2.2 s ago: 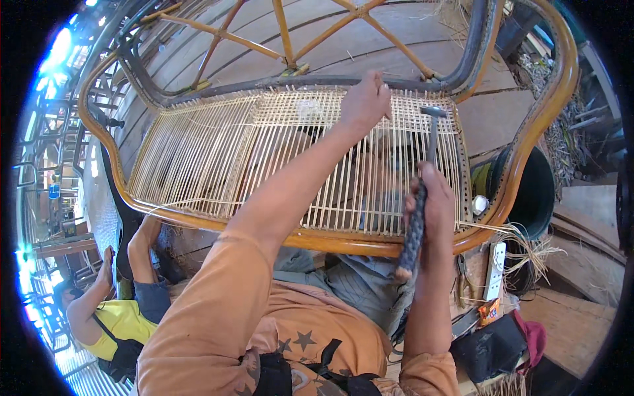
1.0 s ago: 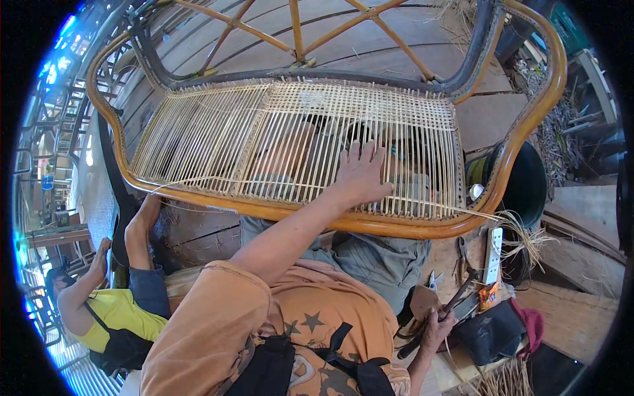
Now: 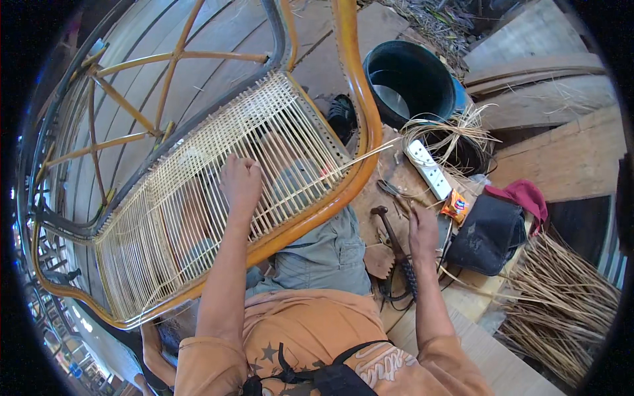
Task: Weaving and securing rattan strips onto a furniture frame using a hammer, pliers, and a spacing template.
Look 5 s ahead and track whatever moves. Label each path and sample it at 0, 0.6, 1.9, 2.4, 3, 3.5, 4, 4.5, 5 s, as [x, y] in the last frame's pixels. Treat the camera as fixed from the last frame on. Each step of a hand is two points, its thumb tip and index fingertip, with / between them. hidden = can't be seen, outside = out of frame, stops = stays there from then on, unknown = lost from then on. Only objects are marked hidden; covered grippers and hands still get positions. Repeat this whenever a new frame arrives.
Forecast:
tied bundle of pale rattan strips: [454, 134] [454, 134] [461, 154] [456, 151] [488, 125] [501, 112] [440, 80] [436, 89] [484, 125]
long thin rattan strip: hidden hidden [352, 244] [306, 258] [349, 246] [312, 197] [275, 244] [227, 104] [206, 71]
left hand: [258, 166]/[252, 165] [294, 206]/[294, 198] [330, 301]/[321, 294] [269, 303]/[259, 301] [258, 322]/[244, 320] [87, 291]/[88, 299] [95, 290]/[97, 298] [105, 271]/[107, 284] [116, 246]/[126, 252]
right hand: [411, 214]/[414, 208] [421, 211]/[429, 205] [383, 210]/[379, 206] [459, 194]/[450, 207] [507, 112]/[503, 113] [530, 93]/[525, 92] [449, 73]/[453, 74] [432, 92]/[432, 95] [505, 109]/[503, 111]

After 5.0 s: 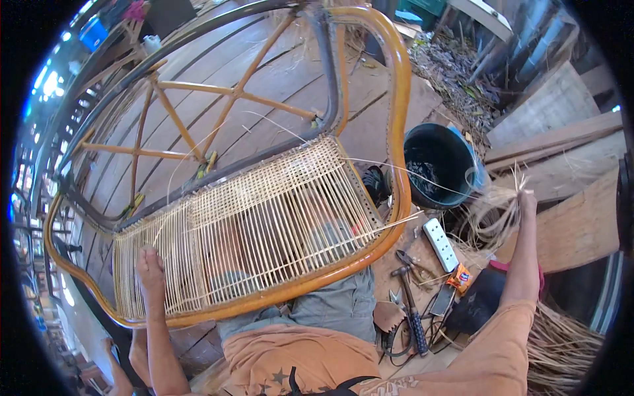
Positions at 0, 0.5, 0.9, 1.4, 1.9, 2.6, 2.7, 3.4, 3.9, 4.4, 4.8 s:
tied bundle of pale rattan strips: [497, 206] [493, 218] [487, 233] stops
long thin rattan strip: [272, 121] [283, 129] [310, 151] [233, 171] [208, 179] [332, 203] [345, 210] [415, 248] [271, 274] [292, 279] [303, 281]
white power strip: [441, 246] [441, 246] [441, 246] [441, 246] [429, 269] [431, 273] [431, 273] [431, 273] [422, 268] [465, 306] [489, 342]
left hand: [151, 248]/[158, 257] [241, 246]/[238, 233] [100, 195]/[98, 189] [70, 246]/[66, 241] [163, 230]/[167, 233] [239, 276]/[244, 277] [297, 302]/[298, 303] [72, 200]/[71, 197] [152, 210]/[154, 214] [183, 226]/[188, 234] [192, 230]/[198, 237]
right hand: [518, 190]/[516, 192] [329, 231]/[317, 184] [550, 173]/[547, 175] [455, 243]/[456, 242] [439, 275]/[437, 262] [424, 281]/[427, 274] [364, 305]/[362, 299] [447, 244]/[451, 237] [419, 272]/[428, 256] [456, 305]/[478, 302] [499, 343]/[503, 336]

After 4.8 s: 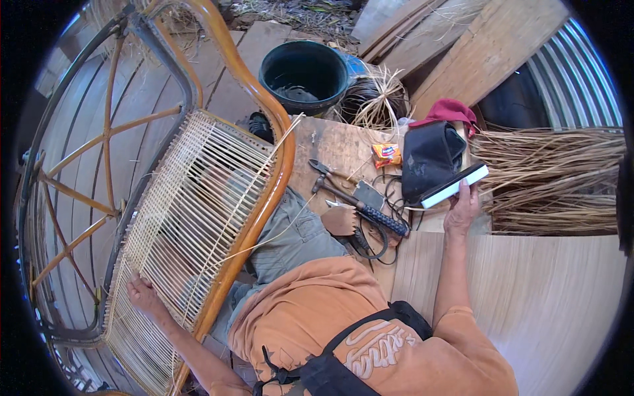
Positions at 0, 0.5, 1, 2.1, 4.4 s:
long thin rattan strip: [248, 249] [250, 249] [250, 251] [245, 252] [265, 137]
white power strip: [455, 186] [489, 169] [475, 196] [474, 195] hidden
left hand: [133, 275]/[142, 277] [134, 270]/[143, 273] [131, 278]/[137, 277] [129, 277]/[136, 275] [213, 173]/[219, 173]
right hand: [465, 181]/[466, 174] [488, 159]/[493, 158] [471, 184]/[474, 188] [470, 191]/[480, 181] [306, 112]/[304, 114]

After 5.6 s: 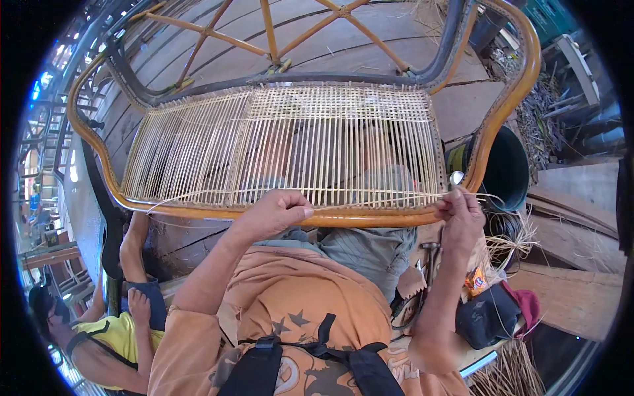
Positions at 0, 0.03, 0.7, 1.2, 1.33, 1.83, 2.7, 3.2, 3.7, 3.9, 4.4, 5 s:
long thin rattan strip: [376, 207] [375, 208] [395, 220] [398, 225] [399, 222] hidden hidden hidden hidden hidden [418, 198] [510, 191]
left hand: [310, 212]/[306, 216] [310, 212]/[307, 216] [295, 231]/[294, 235] [288, 239]/[288, 241] [288, 238]/[287, 241] [439, 202]/[436, 169] [264, 129]/[263, 131] [317, 168]/[313, 168] [356, 192]/[352, 185] [373, 206]/[370, 191] [367, 203]/[362, 200] [308, 196]/[303, 185]
right hand: [455, 190]/[452, 187] [459, 190]/[456, 188] [514, 203]/[515, 199] [524, 208]/[523, 203] [521, 205]/[521, 200] [490, 178]/[490, 166] [460, 155]/[458, 142] [446, 187]/[444, 186] unknown

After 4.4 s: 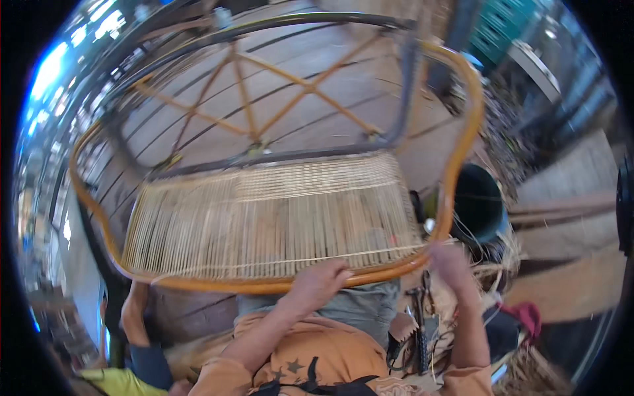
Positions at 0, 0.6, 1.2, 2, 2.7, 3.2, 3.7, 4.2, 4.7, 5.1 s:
long thin rattan strip: [391, 262] [488, 224] [479, 195] [401, 203] [422, 255] [451, 238] [472, 224] [487, 213] [490, 215] [487, 206]
left hand: [347, 274]/[343, 272] [297, 273]/[291, 264] [310, 265]/[303, 258] [230, 177]/[245, 179] [355, 247]/[361, 241] [307, 269]/[305, 261] [272, 279]/[263, 264] [275, 280]/[265, 264] [276, 276]/[266, 261] [268, 277]/[259, 261]
right hand: [436, 252]/[436, 250] [449, 218]/[447, 220] [470, 216]/[471, 217] [473, 218]/[469, 215] [367, 245]/[361, 242] [417, 228]/[422, 223] [441, 232]/[441, 229] [452, 232]/[451, 234] [456, 228]/[454, 231] [456, 225]/[452, 227]

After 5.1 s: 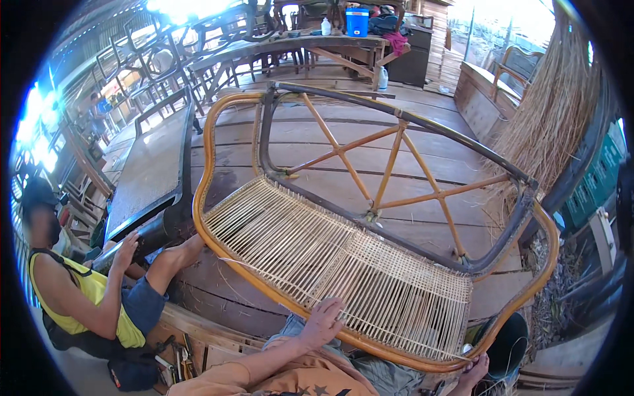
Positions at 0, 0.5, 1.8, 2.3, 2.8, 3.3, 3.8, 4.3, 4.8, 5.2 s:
rattan bench frame with woven seat: [339, 267] [339, 267] [332, 262] [340, 249] [340, 255] [341, 246] [342, 242] [338, 240] [339, 249] [344, 269]
left hand: [342, 321]/[344, 306] outside [265, 285]/[270, 286] [268, 260]/[276, 268] [259, 245]/[267, 248] [264, 255]/[269, 262] [348, 355]/[345, 349] [388, 389]/[392, 381] outside [343, 356]/[346, 358]
right hand: [486, 354]/[482, 354] [487, 355]/[483, 354] [518, 339]/[511, 337] [497, 341]/[497, 343] [486, 348]/[486, 347] unknown

